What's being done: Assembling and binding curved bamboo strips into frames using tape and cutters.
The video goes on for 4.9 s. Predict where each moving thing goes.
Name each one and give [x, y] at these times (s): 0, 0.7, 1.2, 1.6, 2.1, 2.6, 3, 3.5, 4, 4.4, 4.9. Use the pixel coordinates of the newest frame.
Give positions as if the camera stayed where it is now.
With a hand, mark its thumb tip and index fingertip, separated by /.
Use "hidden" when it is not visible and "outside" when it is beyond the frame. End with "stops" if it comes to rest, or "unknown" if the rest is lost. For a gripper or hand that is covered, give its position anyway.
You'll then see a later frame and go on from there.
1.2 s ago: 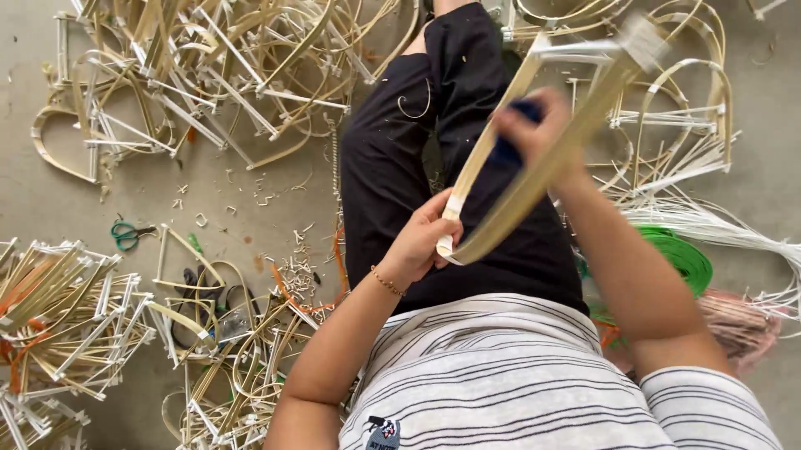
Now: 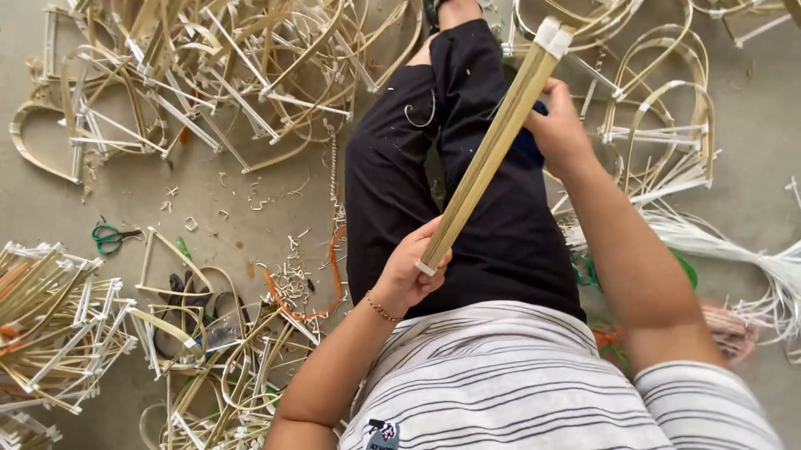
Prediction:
U-shaped bamboo frame with white binding: [496, 144] [487, 144] [445, 123] [524, 155] [531, 177] [495, 149] [509, 177] [520, 170] [461, 142] [496, 147] [481, 147]
dark blue cloth: [526, 140] [527, 116] [501, 220] [482, 197] [534, 122] [489, 226] [494, 206] [526, 124] [483, 182] [460, 187] [453, 191]
left hand: [443, 239]/[458, 218] [448, 241]/[457, 221] [364, 177]/[352, 149] [430, 214]/[454, 205] [447, 235]/[458, 213] [451, 237]/[462, 224] [451, 247]/[463, 229] [453, 242]/[466, 227] [454, 234]/[462, 216] [451, 227]/[455, 200] [448, 225]/[448, 200]
right hand: [500, 115]/[513, 101] [492, 121]/[516, 90] [495, 194]/[475, 182] [468, 186]/[471, 192] [500, 122]/[527, 112] [460, 181]/[482, 156] [487, 144]/[512, 131] [509, 107]/[515, 121] [467, 169]/[468, 165] [449, 186]/[460, 178] [449, 188]/[457, 179]

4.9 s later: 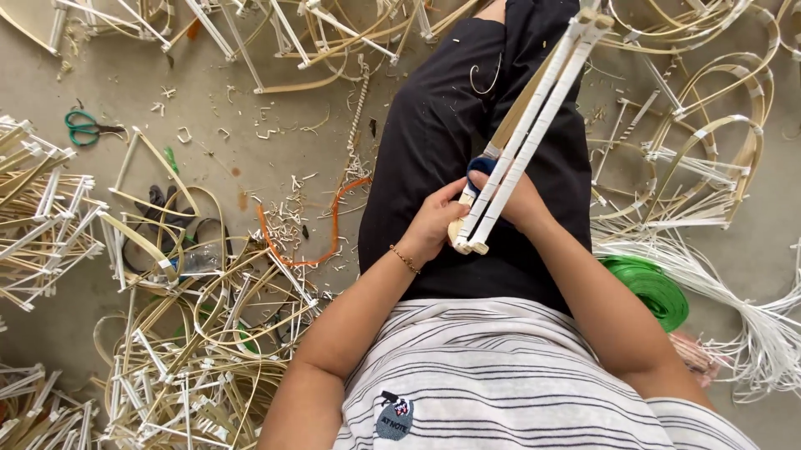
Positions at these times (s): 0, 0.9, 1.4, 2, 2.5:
U-shaped bamboo frame with white binding: [526, 131] [481, 194] [479, 194] [449, 162] [600, 147]
dark blue cloth: [482, 171] [475, 176] [488, 151] [528, 151] [601, 235]
left hand: [467, 206]/[472, 179] [464, 200]/[474, 175] [462, 194]/[472, 167] [445, 182]/[458, 166] [465, 174]/[461, 127]
right hand: [479, 168]/[489, 159] [465, 172]/[475, 161] [490, 146]/[499, 144] [514, 150]/[535, 114] [598, 229]/[603, 215]

